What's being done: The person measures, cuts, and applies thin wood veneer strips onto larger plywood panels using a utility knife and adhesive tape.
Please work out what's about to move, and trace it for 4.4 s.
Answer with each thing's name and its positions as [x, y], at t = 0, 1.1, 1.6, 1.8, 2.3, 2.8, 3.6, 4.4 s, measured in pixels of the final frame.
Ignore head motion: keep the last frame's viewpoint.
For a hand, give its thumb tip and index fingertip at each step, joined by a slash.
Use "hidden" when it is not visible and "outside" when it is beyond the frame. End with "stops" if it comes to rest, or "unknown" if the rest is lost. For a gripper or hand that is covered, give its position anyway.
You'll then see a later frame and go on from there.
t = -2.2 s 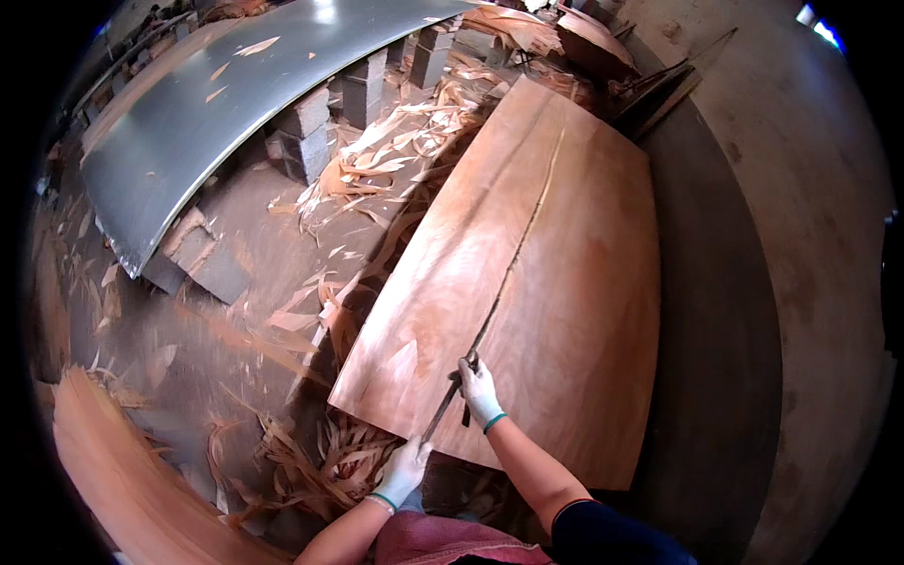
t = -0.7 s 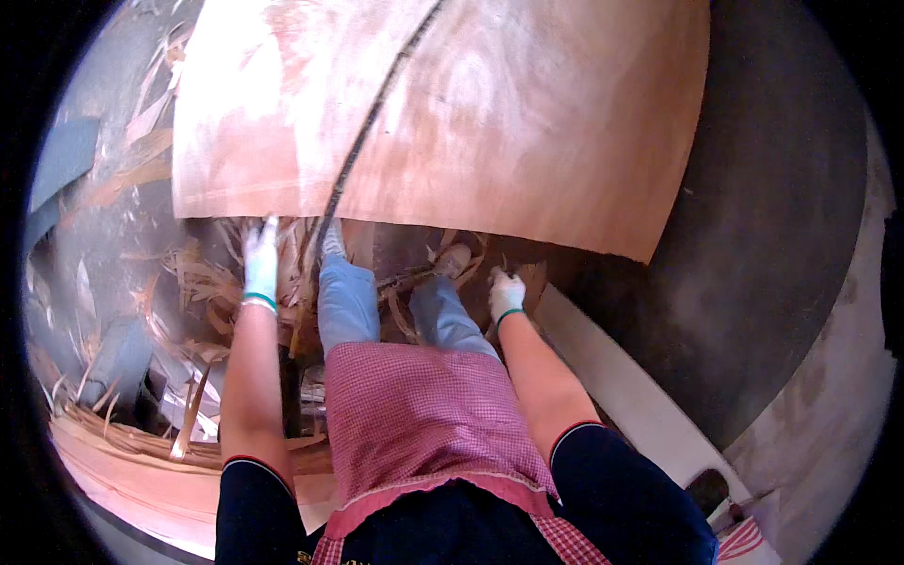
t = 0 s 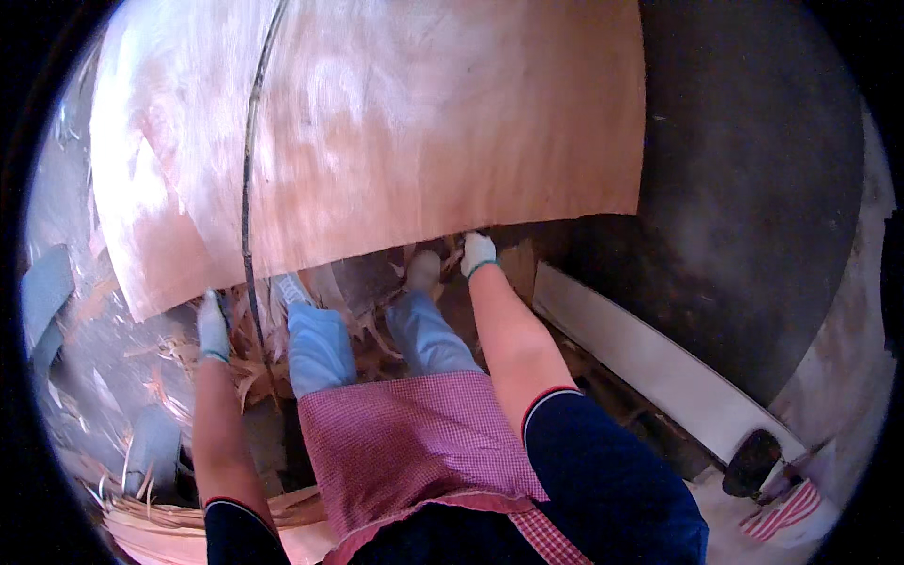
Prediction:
small black utility knife: hidden [206, 408] [127, 441] [94, 438] hidden hidden hidden hidden
large reddish veneer sheet: [374, 120] outside stops
left hand: [209, 286]/[220, 285] [242, 508]/[241, 507] [171, 526]/[170, 526] [131, 520]/[128, 523] unknown
right hand: [467, 222]/[468, 226] [142, 355]/[157, 362] [79, 402]/[92, 414] unknown

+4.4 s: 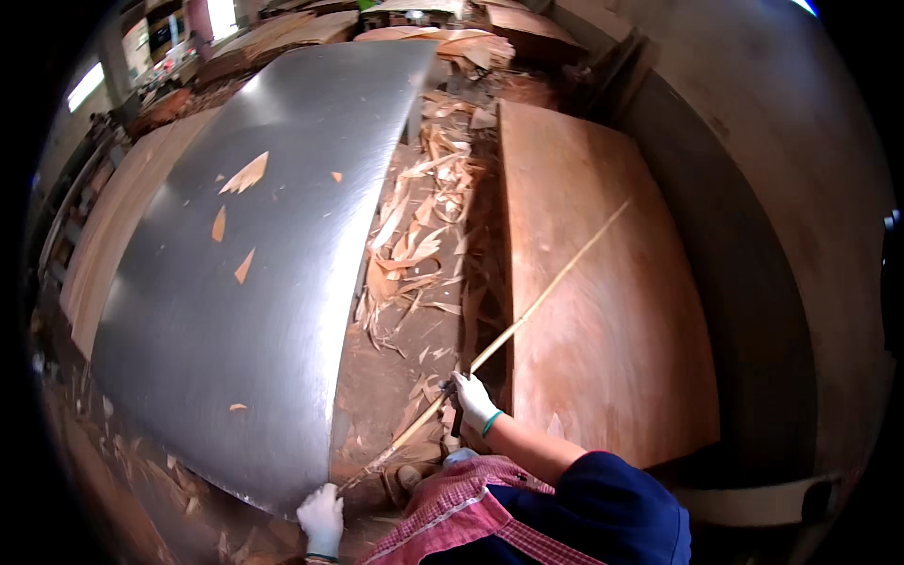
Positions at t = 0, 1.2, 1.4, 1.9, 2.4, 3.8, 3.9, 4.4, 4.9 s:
long bamboo stick: [497, 343] [131, 443] [114, 463] [66, 404] [51, 334] [100, 345] [100, 345] [101, 328] hidden
small black utility knife: [456, 410] [172, 446] [144, 444] [103, 438] hidden [128, 407] [125, 404] [79, 364] [81, 359]
large pale veneer sheet with a hole: [113, 219] [113, 219] [113, 219] [113, 219] [113, 219] [110, 349] [107, 347] [79, 311] [90, 307]
left hand: [340, 504]/[330, 498] [175, 558]/[171, 553] [152, 550]/[150, 547] unknown
right hand: [450, 368]/[445, 379] [147, 421]/[151, 424] [110, 428]/[115, 431] [102, 441]/[106, 442] [138, 437]/[147, 436] [126, 405]/[128, 407] [122, 402]/[127, 402] [78, 366]/[80, 361] [79, 361]/[82, 361]

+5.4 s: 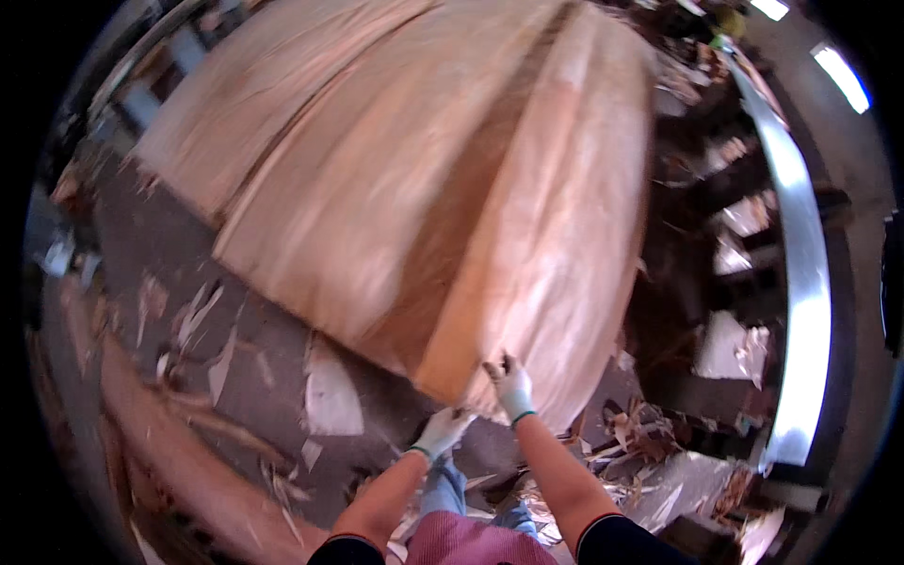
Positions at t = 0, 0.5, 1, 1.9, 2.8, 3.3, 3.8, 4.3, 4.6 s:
small black utility knife: [503, 366] [666, 389] [797, 518] [836, 447] [812, 428] [802, 443] hidden hidden hidden
large pale veneer sheet with a hole: [516, 233] [461, 227] [788, 424] [845, 373] [838, 368] [840, 363] [842, 380] stops
left hand: [471, 414]/[467, 422] [425, 429]/[440, 420] [414, 481]/[418, 468] [788, 410]/[788, 405] [765, 443]/[764, 441] [761, 442]/[759, 442] [777, 436]/[780, 425] stops
right hand: [486, 362]/[498, 358] [649, 390]/[647, 387] [789, 515]/[787, 511] [832, 444]/[831, 449] [812, 428]/[812, 430] [799, 442]/[801, 441] [785, 478]/[786, 479] [796, 469]/[797, 469] [800, 461]/[801, 462]

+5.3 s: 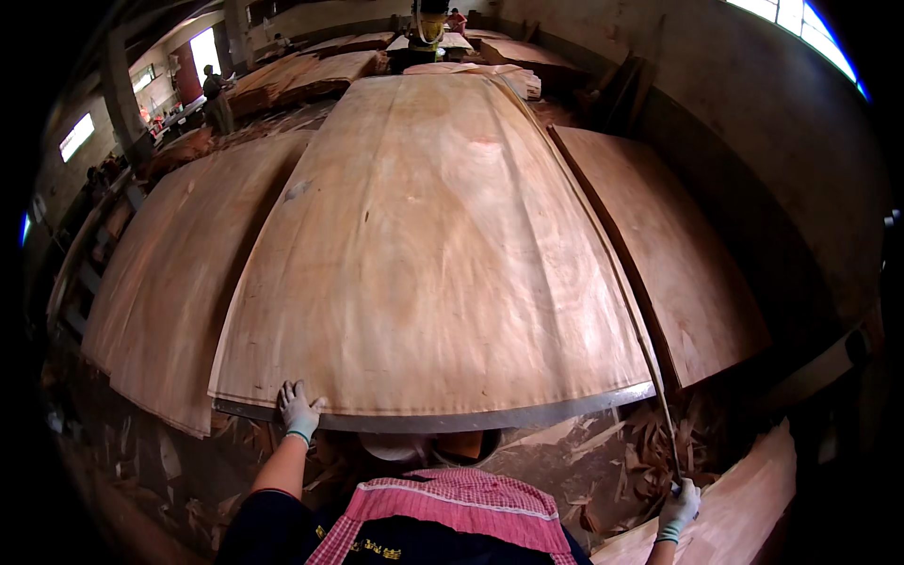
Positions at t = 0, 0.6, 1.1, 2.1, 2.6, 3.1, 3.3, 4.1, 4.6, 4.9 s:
long bamboo stick: [619, 271] [465, 271] [314, 277] [304, 254] [303, 254] [374, 258] [389, 260] [397, 211] stops
small black utility knife: hidden hidden [556, 414] [563, 424] [597, 409] [510, 431] [516, 488] hidden hidden hidden
large pale veneer sheet with a hole: [424, 247] [424, 247] [403, 258] [389, 253] [415, 259] [448, 258] stops
left hand: [323, 401]/[300, 381] [475, 335]/[482, 339] [311, 400]/[310, 400] [295, 405]/[299, 405] [302, 425]/[307, 434] [368, 349]/[364, 363] [395, 337]/[392, 356] [538, 530]/[540, 527] outside outside
right hand: [676, 485]/[680, 482] [475, 434]/[474, 421] [574, 393]/[568, 399] [577, 391]/[578, 390] [586, 399]/[593, 401] [494, 433]/[496, 429] [507, 489]/[508, 486] outside unknown

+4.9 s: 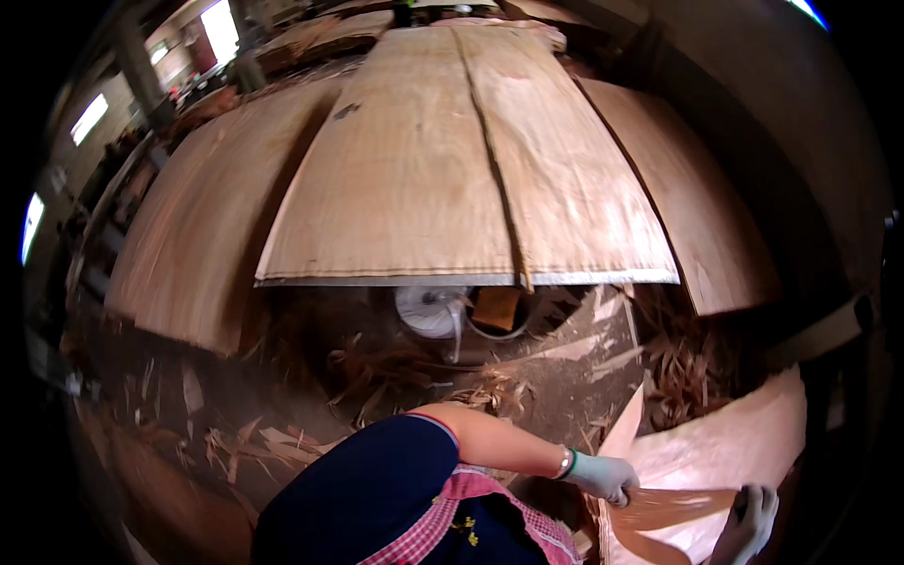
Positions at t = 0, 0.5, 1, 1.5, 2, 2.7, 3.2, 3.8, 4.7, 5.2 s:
small black utility knife: hidden [336, 181] [338, 275] [270, 226] [257, 169] [350, 140] [347, 137] [332, 135] [337, 127] [325, 142]
thin pinkish veneer strip: [671, 506] [328, 241] [215, 200] [216, 195] [229, 174] [323, 67] [336, 88] [339, 80] stops
left hand: [619, 504]/[623, 501] [398, 302]/[415, 305] [216, 204]/[227, 199] [201, 189]/[211, 187] [243, 172]/[246, 174] [333, 74]/[337, 74] [349, 111]/[349, 110] [360, 96]/[366, 91] stops
right hand: [743, 494]/[749, 486] [340, 188]/[327, 161] [319, 269]/[338, 254] [259, 231]/[262, 234] [249, 174]/[253, 176] [346, 141]/[349, 143] [346, 136]/[349, 139] [330, 134]/[333, 137] [333, 129]/[333, 131] [322, 143]/[324, 144]

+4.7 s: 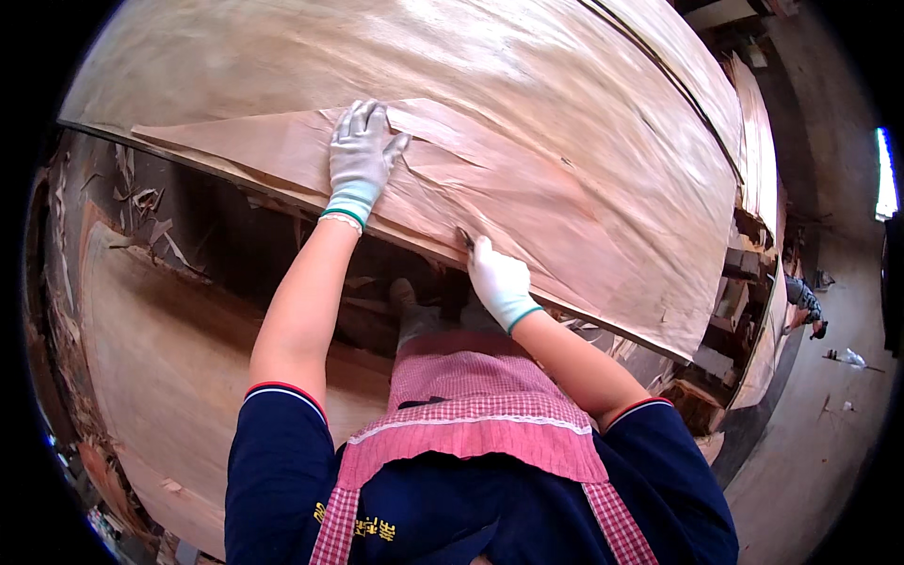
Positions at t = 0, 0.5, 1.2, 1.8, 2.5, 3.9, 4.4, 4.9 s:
small black utility knife: [466, 240] [520, 277] [431, 123] [497, 152] [598, 293] [713, 302] [766, 227] [775, 84]
long curved veneer offcut: hidden hidden hidden hidden hidden [585, 347] [697, 48] hidden
left hand: [405, 133]/[383, 105] [399, 137]/[387, 108] [402, 133]/[370, 92] [457, 153]/[460, 117] [465, 154]/[455, 120] [450, 156]/[447, 143] [253, 208]/[204, 182] [498, 212]/[501, 191]
right hand: [475, 253]/[484, 253] [533, 285]/[537, 280] [445, 130]/[456, 127] [519, 158]/[523, 154] [598, 303]/[606, 298] [692, 318]/[683, 309] [845, 187]/[826, 134] unknown

